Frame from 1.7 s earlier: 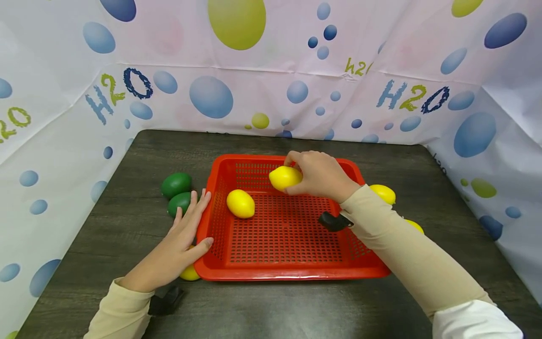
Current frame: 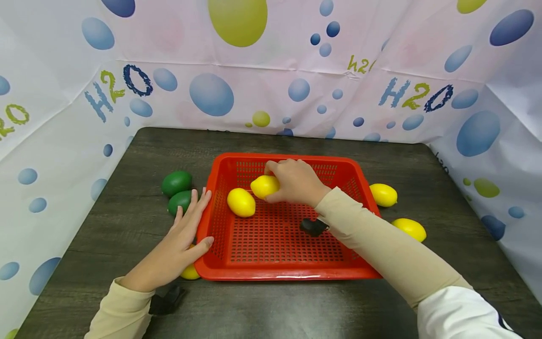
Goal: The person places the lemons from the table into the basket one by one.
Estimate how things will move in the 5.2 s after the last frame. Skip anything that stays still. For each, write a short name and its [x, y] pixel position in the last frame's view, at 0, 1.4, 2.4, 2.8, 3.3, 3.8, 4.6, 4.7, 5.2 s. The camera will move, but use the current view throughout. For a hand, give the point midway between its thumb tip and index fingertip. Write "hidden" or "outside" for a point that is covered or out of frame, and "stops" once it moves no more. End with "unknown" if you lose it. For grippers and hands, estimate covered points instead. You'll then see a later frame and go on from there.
yellow lemon: [266, 186] [254, 188] [247, 189] [244, 190] stops
right hand: [265, 189] [253, 188] [246, 190] [243, 191] [242, 190] [239, 189] [239, 191] [241, 190] [249, 187]

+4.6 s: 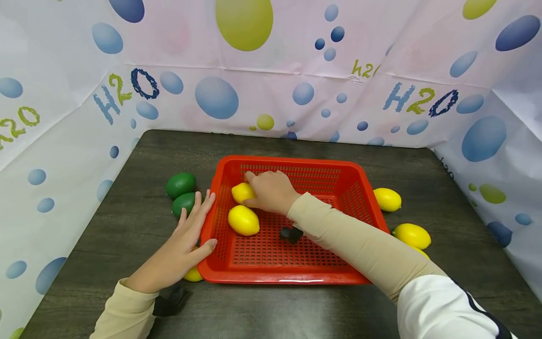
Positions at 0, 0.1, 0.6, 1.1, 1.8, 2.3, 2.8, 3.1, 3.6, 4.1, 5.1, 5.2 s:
right hand: [243, 193] [245, 193] [252, 190] [268, 181] [290, 176] [311, 171] [328, 172] [339, 174] [355, 178] [367, 184] [381, 192] [384, 194]

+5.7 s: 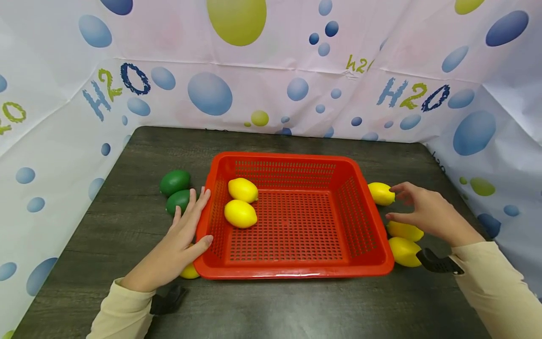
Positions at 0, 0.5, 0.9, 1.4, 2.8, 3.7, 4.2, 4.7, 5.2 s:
yellow lemon: [406, 251] [406, 251] [406, 251] [406, 251] [410, 256] [408, 257] [416, 246] [425, 238] [427, 230]
right hand: [388, 205] [392, 213] [394, 220] [397, 227] [406, 251] [400, 254] [411, 245] [417, 238] [417, 229]

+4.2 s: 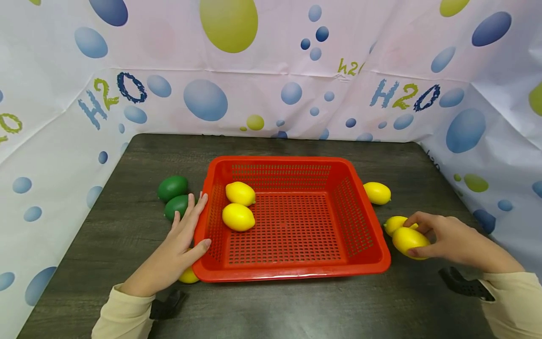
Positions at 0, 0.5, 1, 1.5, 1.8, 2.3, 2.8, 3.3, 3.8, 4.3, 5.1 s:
yellow lemon: [411, 243] [419, 235] [420, 227] [416, 212] [401, 204] [390, 199] [377, 197] [371, 196] [363, 194] [352, 196] [333, 199]
right hand: [406, 243] [412, 235] [411, 226] [409, 213] [396, 206] [383, 200] [371, 200] [364, 197] [358, 195] [349, 197] [329, 200]

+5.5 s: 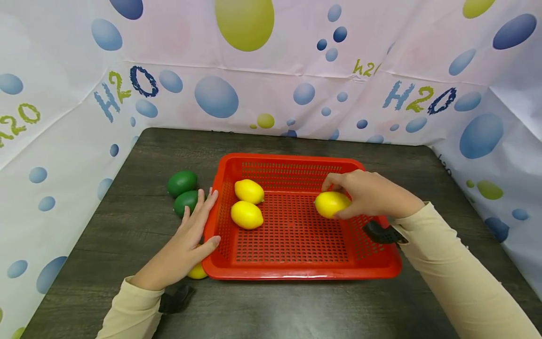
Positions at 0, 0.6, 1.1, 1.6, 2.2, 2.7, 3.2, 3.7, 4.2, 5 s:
yellow lemon: [334, 205] [324, 207] [317, 207] [309, 209] [296, 214] [285, 218] [276, 224] [270, 227] [262, 232] [256, 234]
right hand: [331, 206] [321, 209] [314, 209] [304, 212] [292, 217] [280, 221] [271, 226] [266, 230] [259, 235] [253, 236]

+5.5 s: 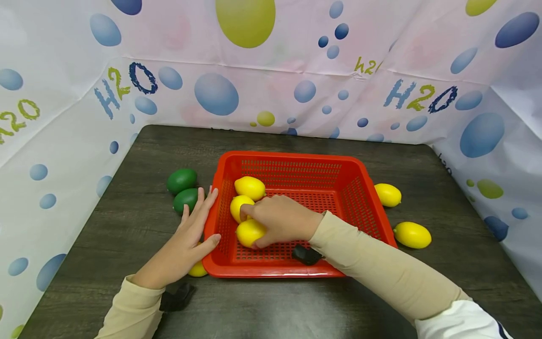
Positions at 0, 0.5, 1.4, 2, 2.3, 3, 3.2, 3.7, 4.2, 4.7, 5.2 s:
right hand: [248, 235] [245, 236] [242, 239] [243, 240] [244, 235] [261, 218] [272, 215] [292, 207] [305, 204] [325, 194] [342, 189]

